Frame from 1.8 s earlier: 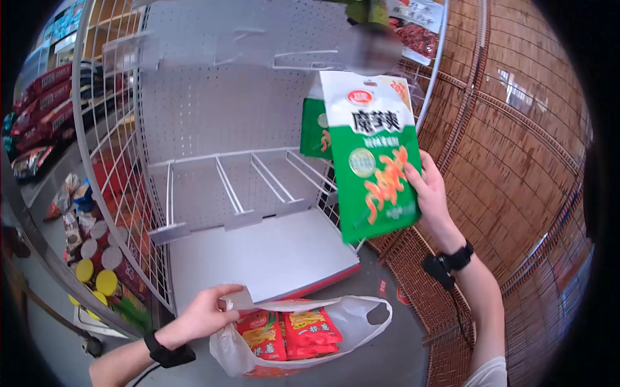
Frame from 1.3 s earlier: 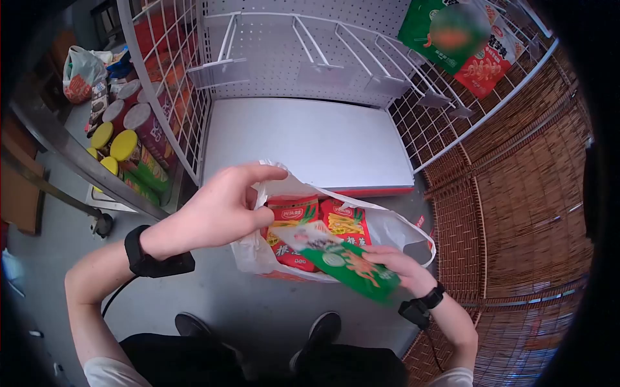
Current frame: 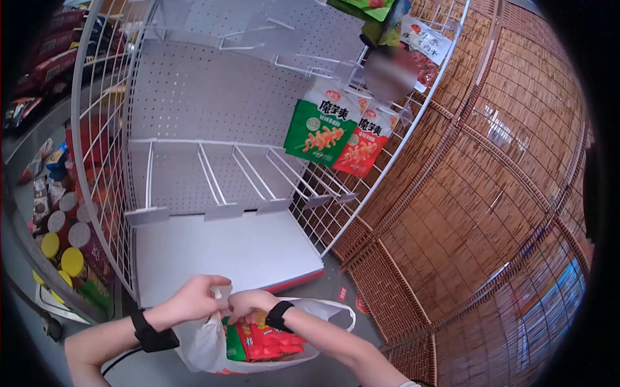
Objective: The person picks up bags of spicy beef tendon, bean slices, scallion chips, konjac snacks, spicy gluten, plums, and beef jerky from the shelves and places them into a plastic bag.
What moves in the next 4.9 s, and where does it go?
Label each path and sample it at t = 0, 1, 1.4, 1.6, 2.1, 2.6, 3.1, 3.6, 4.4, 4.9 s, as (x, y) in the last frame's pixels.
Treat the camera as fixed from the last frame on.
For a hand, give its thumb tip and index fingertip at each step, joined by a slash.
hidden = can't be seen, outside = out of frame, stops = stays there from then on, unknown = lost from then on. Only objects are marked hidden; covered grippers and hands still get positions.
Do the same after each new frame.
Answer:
white plastic bag: (262, 337) (254, 330) (257, 333) (258, 331) (239, 323) (241, 322) (243, 319) (260, 321) stops
green konjac snack packet: (233, 340) (219, 324) stops
green konjac snack packet: (325, 126) (325, 126) (325, 126) (325, 126) (325, 126) (325, 126) (325, 126) (325, 126) (323, 127) (346, 145)
left hand: (224, 304)/(228, 285) (212, 307)/(214, 285) (210, 307)/(213, 284) (210, 307)/(214, 285) (204, 306)/(210, 285) (207, 305)/(208, 284) (213, 304)/(211, 284) (216, 301)/(216, 280) (205, 301)/(209, 280) (202, 299)/(206, 280)
right hand: (229, 324)/(238, 320) (215, 285)/(221, 285) (220, 281)/(225, 284) (226, 280)/(229, 283) (237, 271)/(238, 276) (249, 262)/(252, 268) (292, 245)/(290, 247) (352, 156)/(356, 155) (328, 147)/(329, 149) (365, 155)/(359, 145)

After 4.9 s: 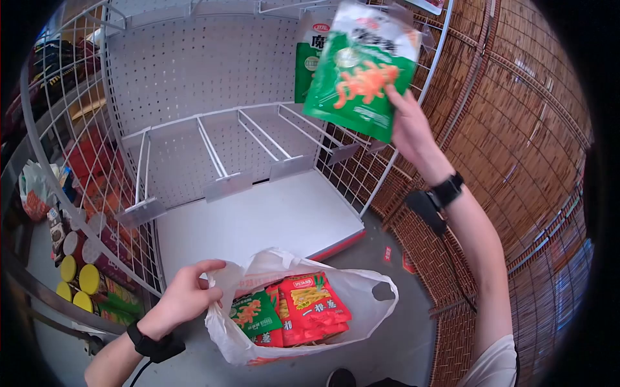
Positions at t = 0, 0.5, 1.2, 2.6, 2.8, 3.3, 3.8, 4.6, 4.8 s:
white plastic bag: (295, 308) (264, 310) (292, 310) (290, 304) (289, 301) (292, 301) (300, 311) (281, 317) (299, 316)
green konjac snack packet: (363, 74) (325, 311) (306, 305) (307, 297) stops
green konjac snack packet: (310, 60) (310, 60) (310, 60) (321, 59) (319, 59) (320, 61) (338, 59) (325, 328) (287, 323)
left hand: (218, 296)/(223, 270) (221, 301)/(233, 268) (223, 308)/(231, 274) (205, 303)/(211, 275) (208, 300)/(214, 273) (204, 305)/(206, 277) (216, 308)/(218, 278) (230, 321)/(227, 283) (228, 330)/(225, 292)
right hand: (390, 85)/(380, 75) (363, 294)/(349, 295) (344, 326)/(342, 318) (326, 71)/(344, 77) (326, 65)/(340, 76) (323, 57)/(332, 57) (347, 48)/(340, 51) (328, 297)/(317, 299) (291, 303)/(283, 311)

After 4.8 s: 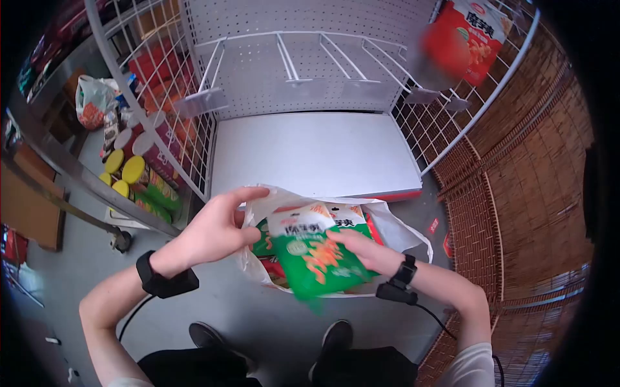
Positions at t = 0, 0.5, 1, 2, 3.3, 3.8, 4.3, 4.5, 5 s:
white plastic bag: (329, 242) (345, 244) (357, 243) (335, 232) (286, 260) (319, 248) (351, 251) (349, 249) (344, 242)
green konjac snack packet: (315, 252) (273, 241) stops
red konjac snack packet: (471, 39) (471, 39) (471, 37) (455, 29) (377, 240) (309, 245) (312, 252) stops
left hand: (253, 234)/(264, 195) (258, 228)/(268, 192) (271, 221)/(280, 186) (269, 212)/(277, 184) (260, 233)/(276, 195) (259, 228)/(274, 191) (276, 226)/(286, 196) (278, 222)/(288, 193) (272, 218)/(279, 189)
right hand: (327, 233)/(316, 239) (357, 214)/(352, 208) (480, 53)/(494, 59) (461, 43)/(467, 48) (410, 233)/(400, 226) (329, 246)/(322, 241) (363, 229)/(366, 224) (455, 89)/(455, 83) (461, 44)/(470, 54)

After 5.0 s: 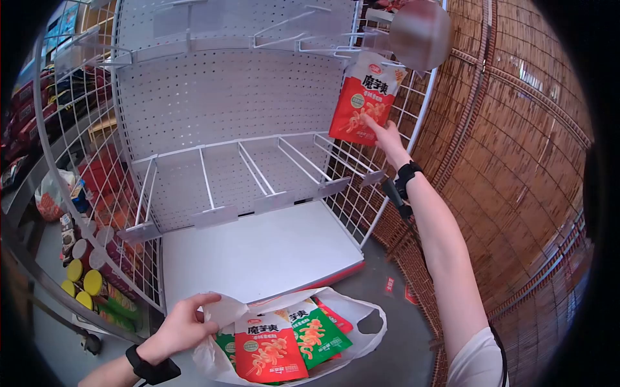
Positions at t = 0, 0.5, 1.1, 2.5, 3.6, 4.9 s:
white plastic bag: (286, 337) (289, 338) (283, 338) (291, 337) (281, 334) (276, 351)
red konjac snack packet: (366, 101) (365, 104) (341, 310) (292, 346) stops
red konjac snack packet: hidden hidden (342, 129) (360, 99) (276, 358) (271, 344)
left hand: (217, 328)/(219, 302) (217, 324)/(220, 299) (210, 328)/(218, 298) (217, 321)/(219, 295) (204, 338)/(211, 307) outside/(227, 386)
right hand: (365, 117)/(377, 120) (377, 124)/(380, 116) (376, 299)/(359, 282) (365, 110)/(384, 107) (302, 341)/(292, 338) (353, 366)/(356, 370)

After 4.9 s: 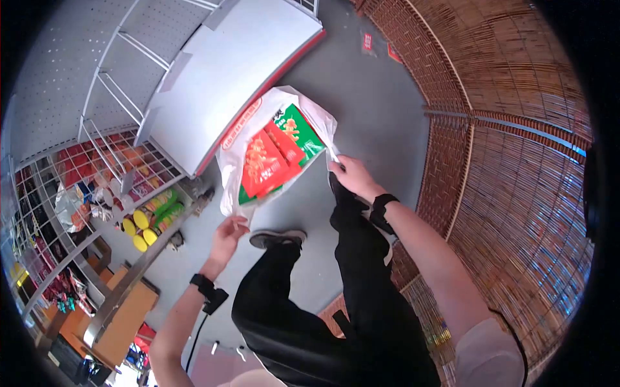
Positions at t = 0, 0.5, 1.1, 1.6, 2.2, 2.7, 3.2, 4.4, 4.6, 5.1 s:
left hand: (243, 229)/(246, 220) (214, 213)/(223, 211) (213, 202)/(216, 194) (185, 274)/(191, 266) unknown
right hand: (331, 165)/(337, 165) (338, 160)/(340, 164) (317, 151)/(324, 144) (322, 153)/(324, 139) outside unknown

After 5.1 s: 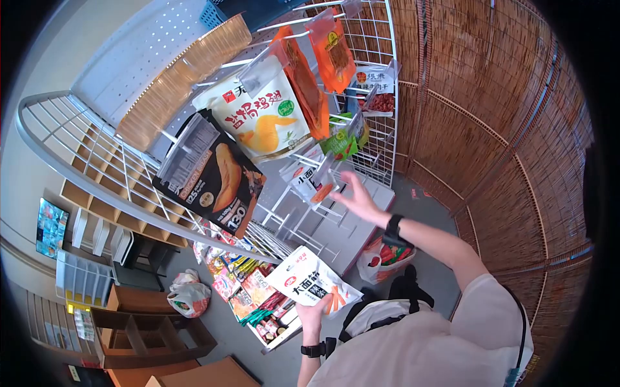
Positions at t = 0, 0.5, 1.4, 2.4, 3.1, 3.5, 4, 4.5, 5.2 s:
large white spicy gluten packets: (312, 284) (295, 301) (292, 296) (331, 282) (369, 248) (389, 240) (379, 263) (371, 280) (371, 281)
small white spicy gluten packet: (314, 180) (312, 180) (332, 194) (365, 264) (402, 259) (423, 255) (412, 269) (400, 255) (385, 254)
small white spicy gluten packet: hidden hidden (307, 195) (347, 282) (386, 273) (404, 261) (393, 278) (381, 290) (381, 291)
left hand: (329, 295)/(318, 288) (315, 311)/(305, 305) (311, 307)/(303, 300) (344, 288)/(337, 280) (369, 266)/(375, 263) (415, 262)/(400, 261) (400, 279)/(392, 277) (385, 291)/(379, 292) (386, 293)/(381, 293)
right hand: (332, 195)/(342, 174) (312, 178)/(314, 159) (335, 194)/(331, 185) (367, 262)/(363, 252) (408, 250)/(403, 252) (428, 242)/(425, 248) (414, 259)/(412, 265) (402, 253)/(398, 254) (383, 256)/(382, 253)

